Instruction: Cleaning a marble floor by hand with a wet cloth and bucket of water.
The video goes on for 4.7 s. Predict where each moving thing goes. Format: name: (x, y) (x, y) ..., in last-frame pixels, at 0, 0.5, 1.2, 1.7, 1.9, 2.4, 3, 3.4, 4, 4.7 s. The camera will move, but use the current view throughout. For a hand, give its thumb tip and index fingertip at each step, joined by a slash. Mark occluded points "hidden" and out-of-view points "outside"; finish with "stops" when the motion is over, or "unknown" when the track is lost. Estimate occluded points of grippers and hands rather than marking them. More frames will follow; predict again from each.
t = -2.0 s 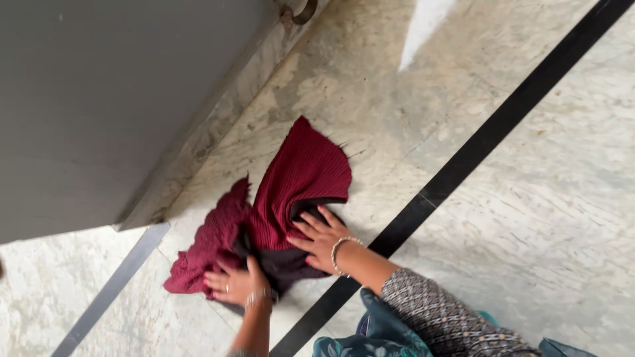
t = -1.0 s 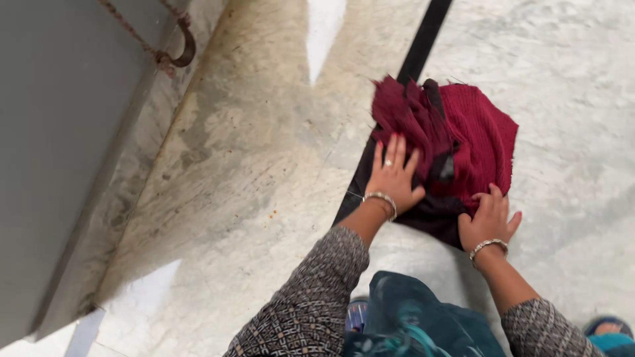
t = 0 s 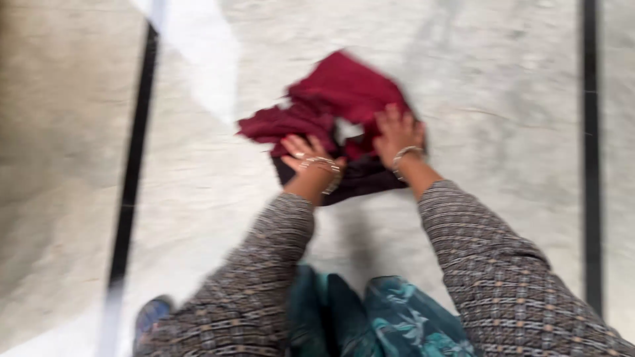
maroon and black cloth: (337, 119) (504, 172) (529, 121) outside outside (558, 225) (538, 169) outside (594, 337) (593, 290)
left hand: (344, 161)/(310, 136) (471, 227)/(463, 185) (526, 162)/(498, 133) outside (631, 320)/outside (498, 236)/(519, 200) (501, 214)/(468, 187) (620, 347)/outside (528, 301)/(558, 287) (543, 299)/(574, 283)
right hand: (377, 142)/(381, 114) (506, 184)/(525, 172) (581, 110)/(584, 83) outside outside (548, 236)/(571, 229) (594, 184)/(597, 160) outside (560, 338)/outside (542, 286)/(594, 302)

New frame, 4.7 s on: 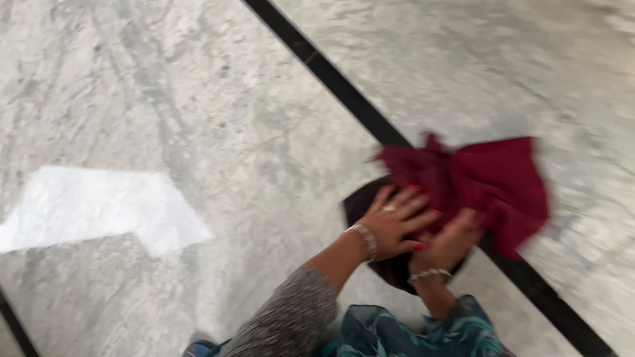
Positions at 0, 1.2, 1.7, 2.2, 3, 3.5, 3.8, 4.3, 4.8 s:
maroon and black cloth: (451, 198) (215, 246) (256, 272) outside outside (295, 317) (449, 349) outside (392, 267)
left hand: (417, 245)/(431, 208) (265, 276)/(238, 263) (259, 323)/(236, 294) outside outside outside/(279, 346) outside outside (429, 342)/(388, 305)
right hand: (422, 223)/(462, 206) (252, 257)/(226, 241) (271, 291)/(259, 257) outside outside (345, 330)/(342, 295) (476, 328)/(501, 295) outside (430, 259)/(426, 230)

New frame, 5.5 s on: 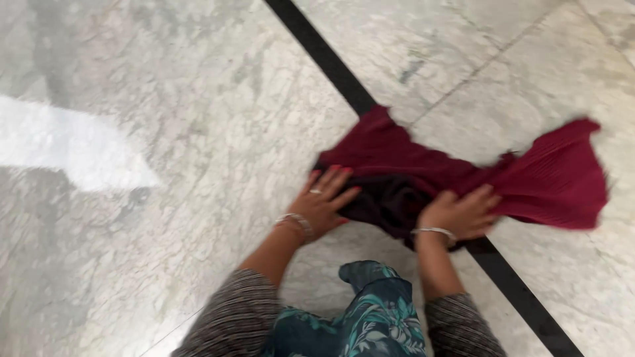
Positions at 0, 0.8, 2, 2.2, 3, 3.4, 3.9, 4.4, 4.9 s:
maroon and black cloth: (437, 183) (245, 178) outside outside outside outside outside (215, 333) outside
left hand: (347, 223)/(357, 189) (266, 256)/(243, 226) outside outside outside outside outside outside/(183, 350) outside
right hand: (453, 192)/(490, 186) (277, 196)/(277, 162) outside outside outside outside outside (264, 350)/(253, 318) outside

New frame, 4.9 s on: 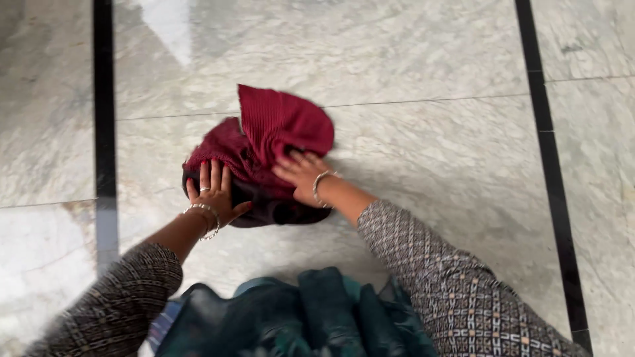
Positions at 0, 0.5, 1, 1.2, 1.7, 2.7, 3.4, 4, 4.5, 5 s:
maroon and black cloth: (263, 159) (479, 163) (516, 212) (451, 178) (436, 141) (568, 264) (526, 249) (483, 149) (299, 131) (339, 175)
left hand: (255, 203)/(231, 162) (455, 217)/(430, 171) (447, 235)/(442, 197) (402, 205)/(387, 172) (414, 175)/(387, 151) (508, 268)/(509, 227) (460, 242)/(465, 212) (423, 153)/(423, 129) (288, 192)/(265, 167) (344, 240)/(317, 202)
right hand: (300, 191)/(276, 165) (502, 180)/(523, 156) (520, 215)/(546, 213) (459, 189)/(466, 176) (465, 155)/(468, 132) (571, 279)/(598, 293) (526, 253)/(554, 266) (490, 144)/(520, 144) (307, 130)/(315, 102) (366, 191)/(368, 165)

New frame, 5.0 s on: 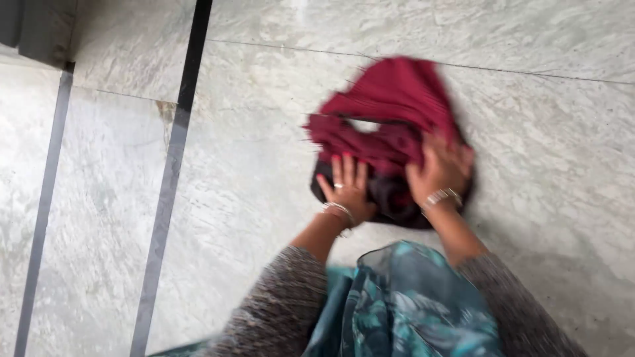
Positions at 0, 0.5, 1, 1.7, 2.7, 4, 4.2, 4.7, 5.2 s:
maroon and black cloth: (389, 139) (347, 173) (123, 233) (174, 169) (77, 278) (95, 162) (63, 200) (48, 207) (54, 188)
left hand: (374, 208)/(358, 162) (301, 227)/(295, 188) (133, 286)/(115, 256) (159, 223)/(150, 195) (111, 329)/(88, 309) (75, 207)/(57, 195) (57, 227)/(36, 212) (43, 230)/(19, 219) (53, 226)/(34, 210)
right hand: (413, 163)/(425, 135) (356, 189)/(374, 160) (144, 259)/(130, 236) (206, 179)/(214, 146) (93, 289)/(78, 271) (116, 174)/(120, 148) (84, 223)/(81, 197) (80, 233)/(74, 207) (62, 187)/(76, 164)

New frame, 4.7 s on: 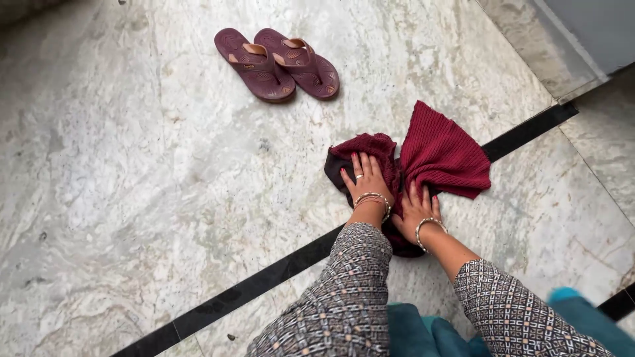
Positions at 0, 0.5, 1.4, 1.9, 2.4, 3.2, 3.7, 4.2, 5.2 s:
maroon and black cloth: (405, 174) (441, 172) (345, 171) (506, 137) (361, 152) (287, 28) outside outside outside
purple flip-flop: (254, 65) (254, 65) (254, 65) (254, 65) (254, 65) outside outside outside outside
purple flip-flop: (299, 63) (299, 63) (296, 73) (306, 77) (292, 69) outside outside outside outside
left hand: (389, 193)/(368, 153) (394, 195)/(387, 160) (365, 187)/(331, 198) (472, 159)/(477, 130) (306, 194)/(318, 159) (256, 60)/(258, 28) outside outside outside
right hand: (392, 217)/(405, 186) (446, 178)/(480, 175) (372, 170)/(356, 146) (523, 147)/(556, 149) (336, 167)/(362, 151) (278, 39)/(293, 15) outside outside outside

